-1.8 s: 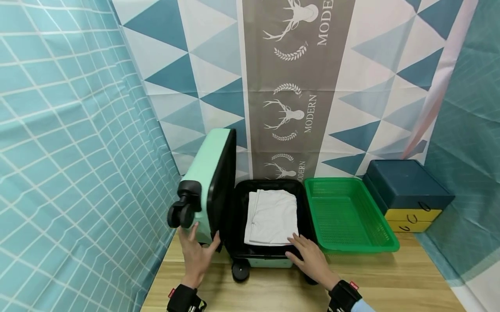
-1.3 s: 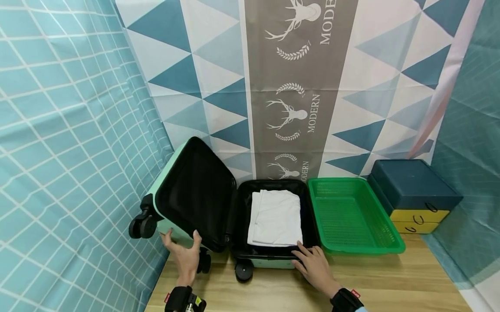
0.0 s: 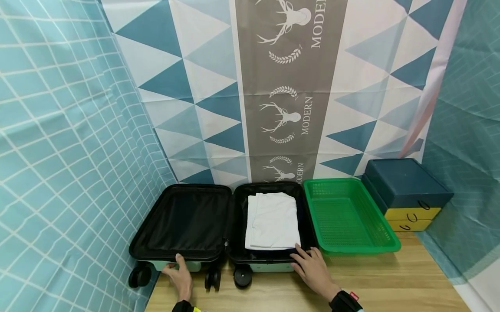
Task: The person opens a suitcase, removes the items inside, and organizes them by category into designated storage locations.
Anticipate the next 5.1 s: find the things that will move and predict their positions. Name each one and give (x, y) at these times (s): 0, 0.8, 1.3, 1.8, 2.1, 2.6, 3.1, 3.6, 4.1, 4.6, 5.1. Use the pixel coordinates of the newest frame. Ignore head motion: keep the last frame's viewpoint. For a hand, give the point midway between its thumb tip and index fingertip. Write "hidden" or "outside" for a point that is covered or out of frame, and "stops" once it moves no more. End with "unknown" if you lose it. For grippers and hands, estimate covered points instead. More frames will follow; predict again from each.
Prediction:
folded white garment: (273, 221) (273, 221) (273, 221) (273, 221) (273, 221) (275, 222) (275, 222) (276, 222) (278, 223) (288, 226) (294, 222)
left hand: (168, 264) (163, 263) (226, 254) (257, 231) (251, 230) (256, 223) (257, 225) (259, 223) (259, 227) (271, 231) (275, 216)
right hand: (288, 263) (287, 265) (288, 265) (285, 265) (286, 244) (290, 228) (287, 226) (288, 224) (294, 219) (304, 220) (307, 213)

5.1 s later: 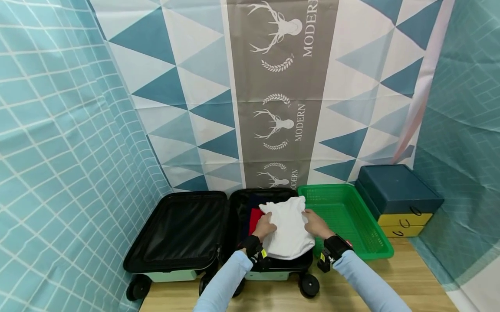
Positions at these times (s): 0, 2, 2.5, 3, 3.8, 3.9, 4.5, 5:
folded white garment: (287, 228) hidden hidden (336, 227) stops
folded red garment: (255, 219) (255, 219) (255, 219) (255, 219) (255, 219) (255, 219) (273, 232) (277, 230)
left hand: (270, 221) (323, 254) (323, 259) (317, 253) (266, 238) (259, 236) (255, 231) (263, 232)

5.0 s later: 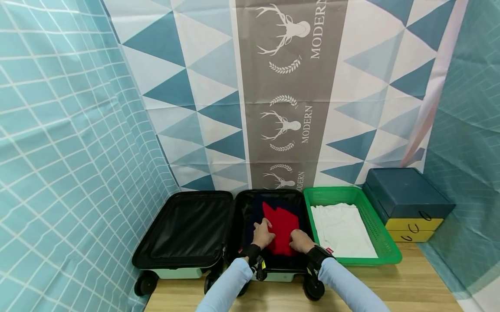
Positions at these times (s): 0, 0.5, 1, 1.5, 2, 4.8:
folded red garment: (281, 228) (279, 233) (277, 237) (287, 239) (306, 225) (336, 232)
left hand: (268, 233) (267, 239) (266, 237) (275, 236) (296, 229) (314, 253)
right hand: (288, 248) (287, 237) (283, 239) (291, 237) (314, 225) (338, 243)

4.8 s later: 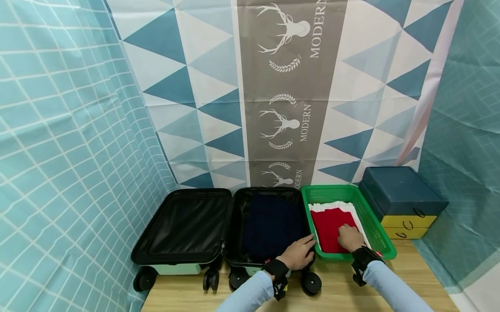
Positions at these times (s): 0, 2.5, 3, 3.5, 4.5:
folded navy garment: (273, 225) (265, 221) (265, 224) (267, 225) (300, 216)
right hand: (335, 239) (286, 240) (283, 237) (286, 234) (319, 211)

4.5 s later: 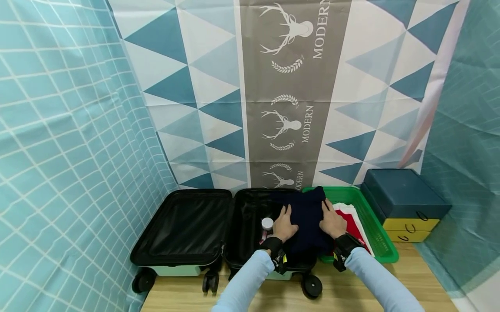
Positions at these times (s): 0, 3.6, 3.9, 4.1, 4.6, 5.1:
folded navy garment: (305, 222) (341, 223) stops
left hand: (289, 217) (321, 256) (316, 257) (313, 260) (307, 272) (305, 273)
right hand: (321, 213) (339, 245) (326, 240) (319, 240) (360, 205) (394, 205)

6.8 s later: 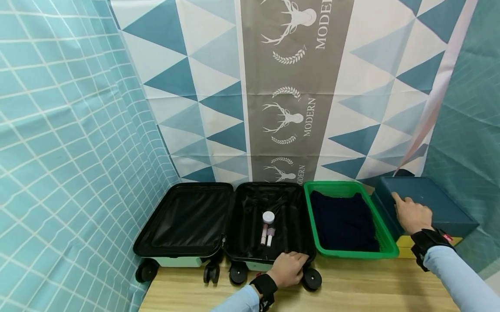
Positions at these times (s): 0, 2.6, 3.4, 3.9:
blue and yellow drawer box: (422, 216) (448, 264) (447, 278) hidden
right hand: (394, 203) (418, 239) (411, 243) unknown

